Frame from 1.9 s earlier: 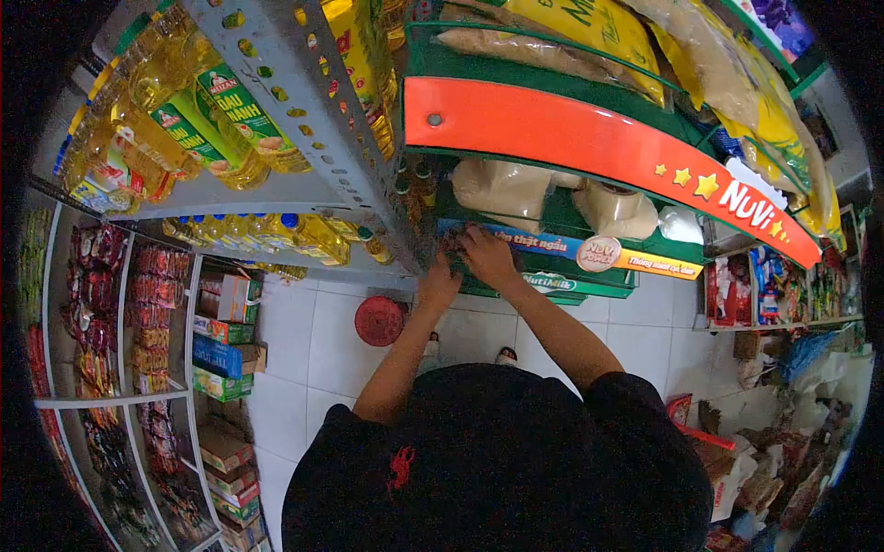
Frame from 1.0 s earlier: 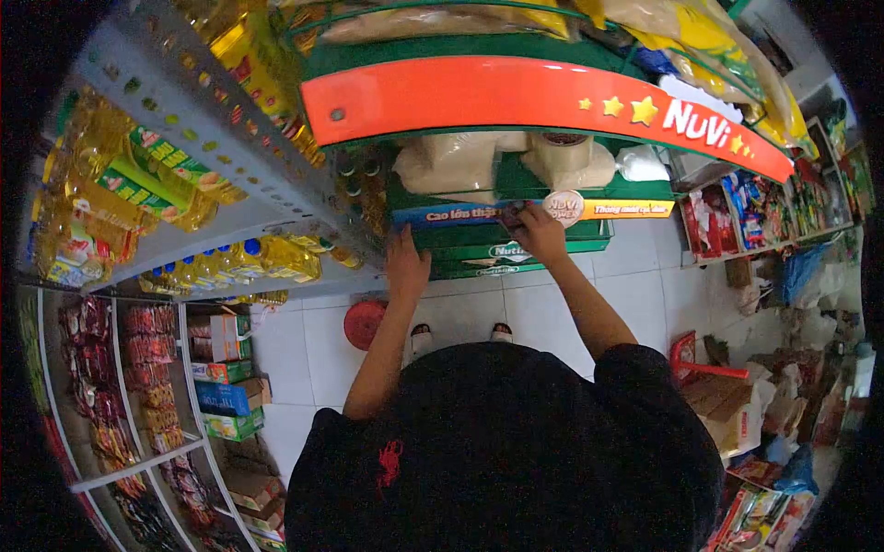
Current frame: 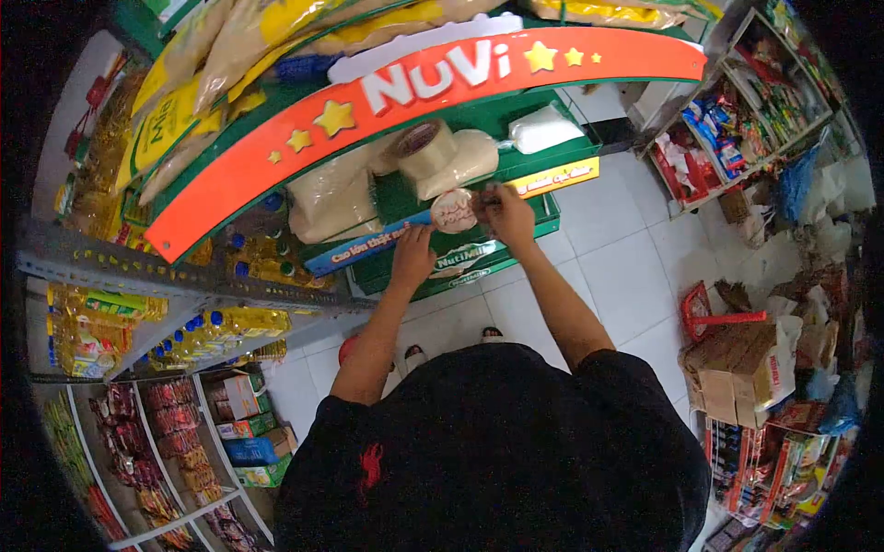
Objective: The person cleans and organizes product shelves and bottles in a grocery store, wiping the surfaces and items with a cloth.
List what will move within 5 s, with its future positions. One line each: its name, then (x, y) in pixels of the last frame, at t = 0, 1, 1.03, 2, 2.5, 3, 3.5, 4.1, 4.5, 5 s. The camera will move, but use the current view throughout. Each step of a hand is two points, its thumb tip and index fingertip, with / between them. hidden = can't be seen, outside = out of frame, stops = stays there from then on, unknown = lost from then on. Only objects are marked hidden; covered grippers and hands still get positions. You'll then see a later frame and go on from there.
red and grey patterned cloth: (485, 206) (456, 212) (445, 214) (572, 383) (693, 312) (768, 258) (816, 240) hidden (818, 132) (817, 132)
left hand: (431, 250)/(433, 224) (404, 267)/(392, 240) (398, 269)/(386, 242) (495, 336)/(502, 326) (687, 314)/(695, 302) (755, 227)/(754, 228) (791, 182)/(790, 182) (812, 132)/(812, 123) (810, 129)/(807, 120) (807, 121)/(804, 118)
right hand: (486, 208)/(489, 193) (458, 214)/(470, 199) (442, 221)/(453, 205) (585, 368)/(589, 371) (707, 315)/(710, 313) (769, 264)/(777, 260) (818, 247)/(822, 243) unknown

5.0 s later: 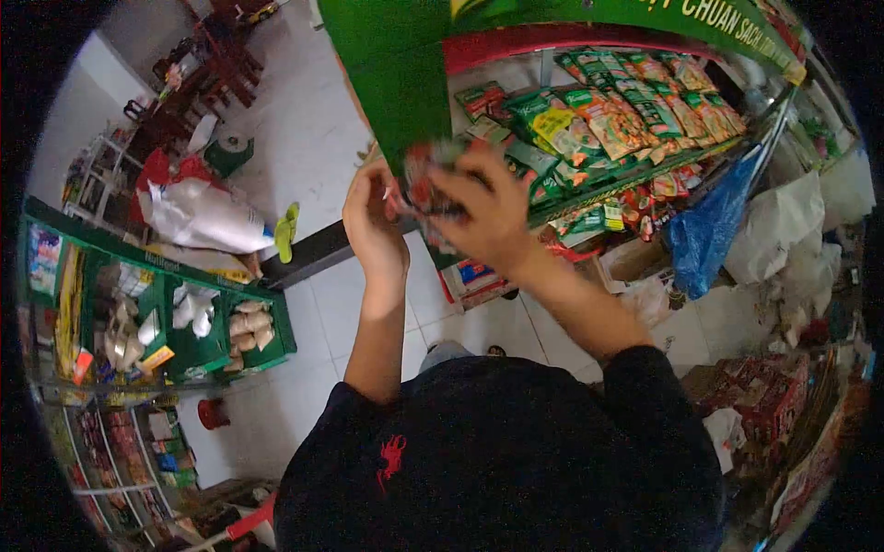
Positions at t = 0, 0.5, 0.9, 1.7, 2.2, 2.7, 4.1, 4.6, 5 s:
red and grey patterned cloth: (432, 186) (440, 219) outside (717, 43) (739, 31) (752, 46) (797, 86) (795, 74) (775, 65)
left hand: (356, 180)/(384, 164) (361, 182)/(375, 165) (370, 119)/(315, 60) (430, 81)/outside (719, 71)/outside (653, 28)/outside (728, 54)/(736, 20) (706, 44)/(714, 11) (715, 61)/(720, 23)
right hand: (436, 211)/(430, 171) (455, 241)/(442, 210) outside (726, 30)/(741, 27) (734, 33)/(753, 14) (748, 57)/(763, 40) (802, 82)/(806, 83) (798, 71)/(802, 72) (775, 62)/(783, 58)

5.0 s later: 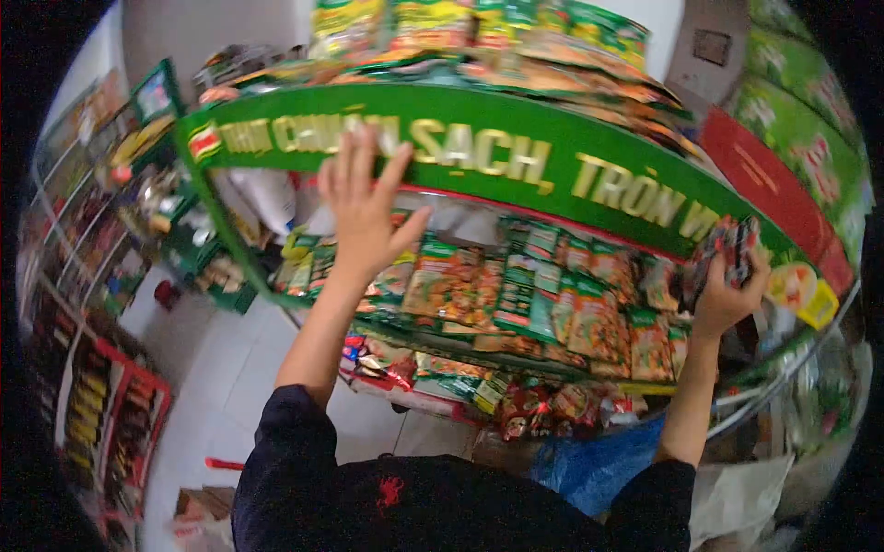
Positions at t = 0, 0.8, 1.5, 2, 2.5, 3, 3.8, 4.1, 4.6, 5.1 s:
red and grey patterned cloth: (722, 258) (276, 167) (255, 329) (293, 333) (393, 365) (515, 403) (600, 403) (650, 400) (653, 399) (630, 402)
left hand: (429, 207)/(404, 144) (218, 225)/(199, 201) (240, 310)/(236, 297) (264, 300)/(258, 286) (313, 322)/(317, 314) (371, 364)/(351, 329) (446, 386)/(427, 349) (449, 385)/(432, 348) (452, 390)/(439, 353) (457, 388)/(450, 354)
right hand: (725, 252)/(748, 244) (276, 152)/(266, 126) (247, 315)/(252, 304) (303, 316)/(303, 313) (409, 354)/(408, 347) (541, 389)/(542, 386) (625, 397)/(629, 391) (665, 395)/(663, 395) (662, 392)/(666, 395) (639, 394)/(650, 393)

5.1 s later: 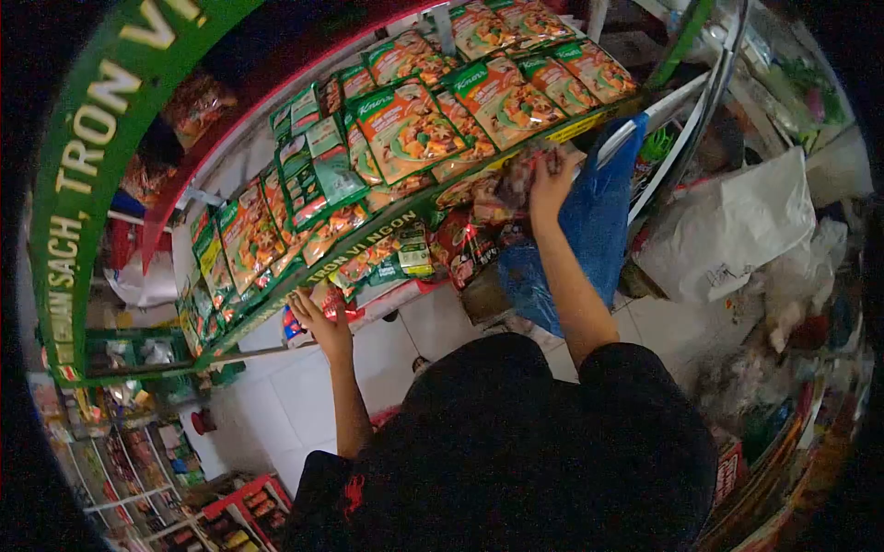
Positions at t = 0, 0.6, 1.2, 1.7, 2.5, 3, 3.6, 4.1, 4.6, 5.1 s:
red and grey patterned cloth: (526, 177) (408, 269) (401, 353) (297, 422) (249, 492) (188, 462) (165, 470) (150, 459) (152, 486) (157, 500)
left hand: (338, 305)/(298, 289) (338, 306)/(297, 292) (383, 365)/(377, 353) (293, 430)/(300, 434) (249, 504)/(257, 507) (185, 464)/(188, 467) (164, 473)/(168, 475) (142, 460)/(144, 461) (150, 491)/(153, 494) (153, 506)/(155, 507)
right hand: (531, 161)/(544, 150) (402, 264)/(402, 250) (403, 341)/(391, 330) (295, 402)/(284, 398) (243, 480)/(240, 480) (194, 458)/(190, 461) (162, 462)/(161, 464) (149, 455)/(147, 457) (154, 485)/(154, 488) (158, 498)/(159, 502)

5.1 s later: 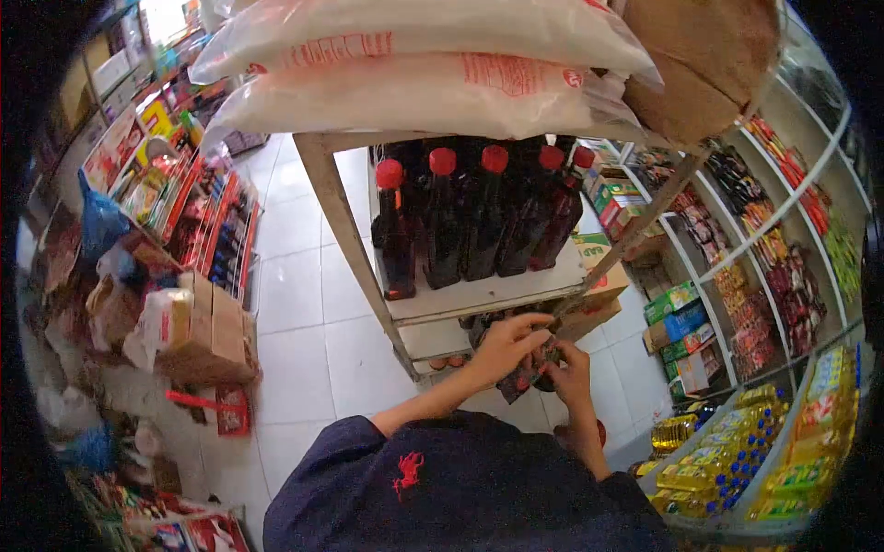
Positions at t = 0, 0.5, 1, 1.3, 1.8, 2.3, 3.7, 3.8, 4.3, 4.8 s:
red and grey patterned cloth: (529, 366) (554, 341) (548, 341) (548, 301) (432, 289) (429, 276) (439, 274) (444, 278) (445, 273) (446, 263)
dark sauce bottle with red cap: (395, 232) (395, 232) (402, 248) (419, 258) (420, 283) (416, 283) (437, 269) (438, 273) (436, 261) (450, 281)
left hand: (544, 337)/(543, 328) (411, 189)/(370, 171) (418, 195)/(396, 197) (451, 224)/(421, 218) (401, 262)/(403, 232) (407, 269)/(403, 248) (422, 288)/(408, 245) (426, 288)/(413, 247) (420, 285)/(405, 244) (440, 297)/(430, 257)
right hand: (537, 366)/(544, 345) (585, 338)/(587, 317) (577, 334)/(576, 315) (575, 287)/(575, 260) (419, 266)/(427, 228) (428, 239)/(435, 226) (424, 294)/(416, 243) (433, 303)/(413, 257) (426, 290)/(428, 220) (444, 318)/(435, 284)

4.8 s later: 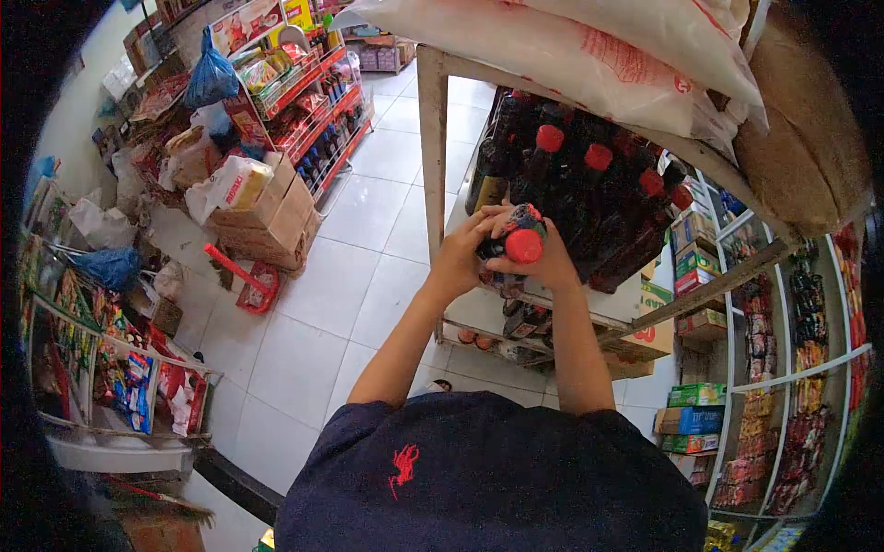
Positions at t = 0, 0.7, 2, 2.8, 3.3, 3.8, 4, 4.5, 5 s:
red and grey patterned cloth: (514, 228) (509, 235) (510, 272) (564, 325) (579, 339) (502, 378) (471, 373) (473, 344) (420, 329)
dark sauce bottle with red cap: (511, 253) (511, 233) (502, 249) (568, 336) (615, 378) (592, 406) (562, 418) (432, 424) (355, 333)
left hand: (495, 261)/(502, 219) (496, 250)/(496, 201) (531, 204)/(512, 201) (546, 334)/(545, 321) (579, 391)/(577, 371) (545, 415)/(552, 399) (500, 426)/(504, 412) (342, 388)/(370, 389) (342, 280)/(353, 284)
right hand: (488, 277)/(495, 243) (481, 228)/(501, 210) (505, 261)/(531, 238) (564, 340)/(575, 290) (590, 333)/(588, 300) (516, 315)/(498, 326) (478, 333)/(467, 343) (443, 317)/(421, 341) (388, 386)/(423, 316)

